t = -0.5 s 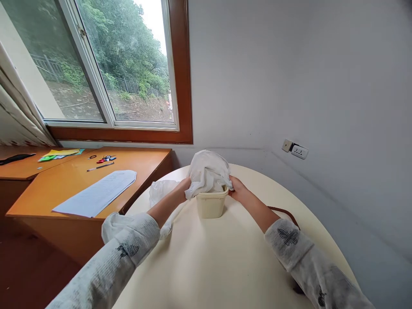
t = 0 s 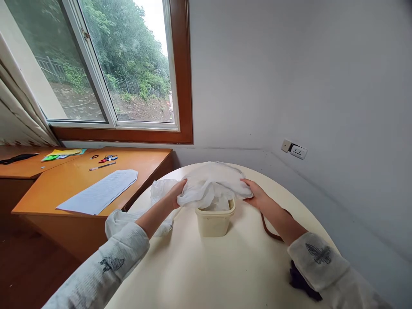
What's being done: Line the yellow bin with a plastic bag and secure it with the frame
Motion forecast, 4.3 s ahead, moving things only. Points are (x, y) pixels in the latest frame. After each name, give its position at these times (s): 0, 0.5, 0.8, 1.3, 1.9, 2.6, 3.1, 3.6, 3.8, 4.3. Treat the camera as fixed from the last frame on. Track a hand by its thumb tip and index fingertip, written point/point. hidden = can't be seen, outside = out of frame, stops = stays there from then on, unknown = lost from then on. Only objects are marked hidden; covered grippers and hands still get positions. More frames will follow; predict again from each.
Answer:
white plastic bag: (214, 186) (214, 200) (213, 200) (220, 211) (215, 217) (219, 226) (216, 225) (215, 225) (215, 225) (213, 223)
small yellow bin: (214, 218) (214, 218) (214, 218) (214, 218) (214, 218) (213, 219) (207, 217) stops
right hand: (239, 181)/(239, 183) (241, 209)/(242, 206) (244, 191)/(244, 184) (247, 213)/(243, 208) (241, 232)/(233, 232) (241, 192)/(233, 197) (217, 213)/(215, 217) (228, 207)/(218, 206) (226, 211)/(223, 213) (208, 207)/(202, 199)

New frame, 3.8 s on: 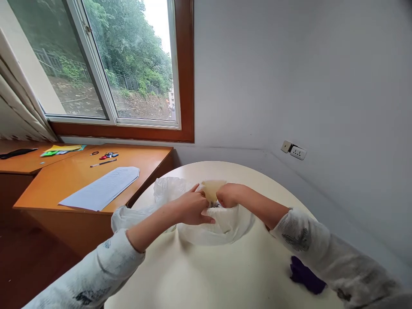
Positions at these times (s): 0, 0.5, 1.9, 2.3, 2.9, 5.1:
white plastic bag: (221, 221) (220, 218) (220, 220) (218, 219) (220, 221) (231, 234)
small yellow bin: (216, 211) (215, 210) (218, 211) (218, 211) (221, 211) (227, 222)
left hand: (214, 224)/(204, 221) (210, 220)/(195, 180) (215, 230)/(210, 208) (212, 235)/(211, 215) (194, 205)/(189, 185) (223, 229)/(200, 196)
right hand: (230, 207)/(228, 210) (213, 204)/(207, 196) (246, 203)/(240, 183) (221, 227)/(219, 208) (252, 194)/(248, 181) (253, 186)/(245, 184)

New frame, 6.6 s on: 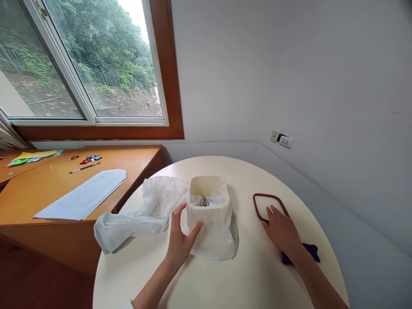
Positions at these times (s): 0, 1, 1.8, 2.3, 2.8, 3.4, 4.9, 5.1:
brown square bin frame: (271, 210) (270, 211) (268, 199) (228, 179) (215, 188) stops
left hand: (198, 222)/(187, 204) (195, 217)/(198, 211) (200, 212)/(202, 205) (212, 214)/(205, 187) (204, 207)/(200, 205) (204, 204)/(200, 202) (199, 204)/(200, 199) (200, 204)/(199, 199)
right hand: (266, 222)/(267, 209) (266, 227)/(267, 219) (265, 208)/(262, 207) (226, 207)/(222, 206) (213, 208)/(210, 206) (231, 196)/(225, 184) (229, 187)/(224, 175) (229, 188)/(224, 175)

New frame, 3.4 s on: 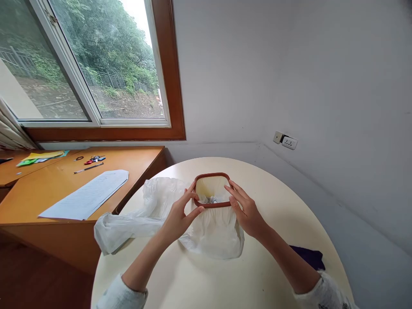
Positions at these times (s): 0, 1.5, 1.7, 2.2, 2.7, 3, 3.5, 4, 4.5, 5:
white plastic bag: (214, 220) (214, 220) (214, 220) (214, 220) (212, 213) (208, 193) (201, 182) stops
small yellow bin: (213, 209) (213, 209) (213, 209) (213, 209) (211, 204) (208, 184) (201, 174) stops
brown square bin frame: (212, 191) (212, 189) (212, 190) (211, 191) (211, 185) (207, 170) (200, 162) stops
purple cloth: (308, 258) (308, 258) (308, 258) (308, 258) (308, 258) (308, 258) (308, 258) (269, 250) (189, 220) (189, 219)
left hand: (202, 206)/(199, 204) (198, 206)/(199, 201) (199, 207)/(198, 201) (198, 207)/(198, 202) (206, 203)/(208, 202) (204, 183)/(203, 185) (195, 173)/(195, 173) (175, 201)/(178, 195) (166, 234)/(168, 237) (177, 244)/(182, 234)
right hand: (231, 199)/(225, 186) (228, 189)/(224, 177) (229, 190)/(224, 177) (231, 191)/(225, 178) (254, 209)/(252, 190) (280, 234)/(279, 214) (285, 248)/(282, 228) (269, 266)/(265, 247) (188, 232)/(185, 216) (234, 242)/(226, 224)

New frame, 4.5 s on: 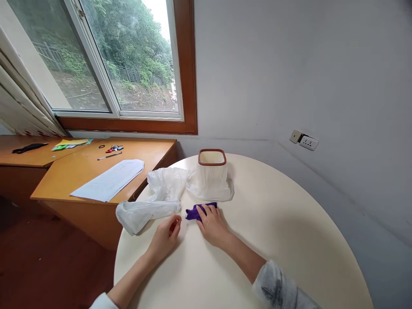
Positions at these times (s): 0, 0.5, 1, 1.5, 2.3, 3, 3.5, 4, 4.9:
left hand: (180, 222)/(181, 225) (190, 232)/(195, 223) (221, 267)/(228, 232) unknown
right hand: (200, 222)/(197, 207) (245, 237)/(238, 219) (255, 265)/(247, 236) unknown

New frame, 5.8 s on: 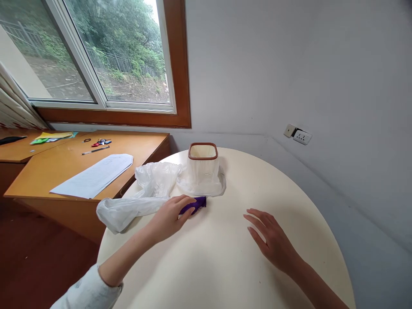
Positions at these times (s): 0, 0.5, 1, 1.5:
left hand: (194, 208)/(198, 205) (187, 203)/(192, 195) (187, 202)/(191, 194) (184, 208)/(185, 209)
right hand: (253, 231)/(244, 217) (253, 228)/(244, 215) (253, 229)/(244, 216) (237, 221)/(228, 214)

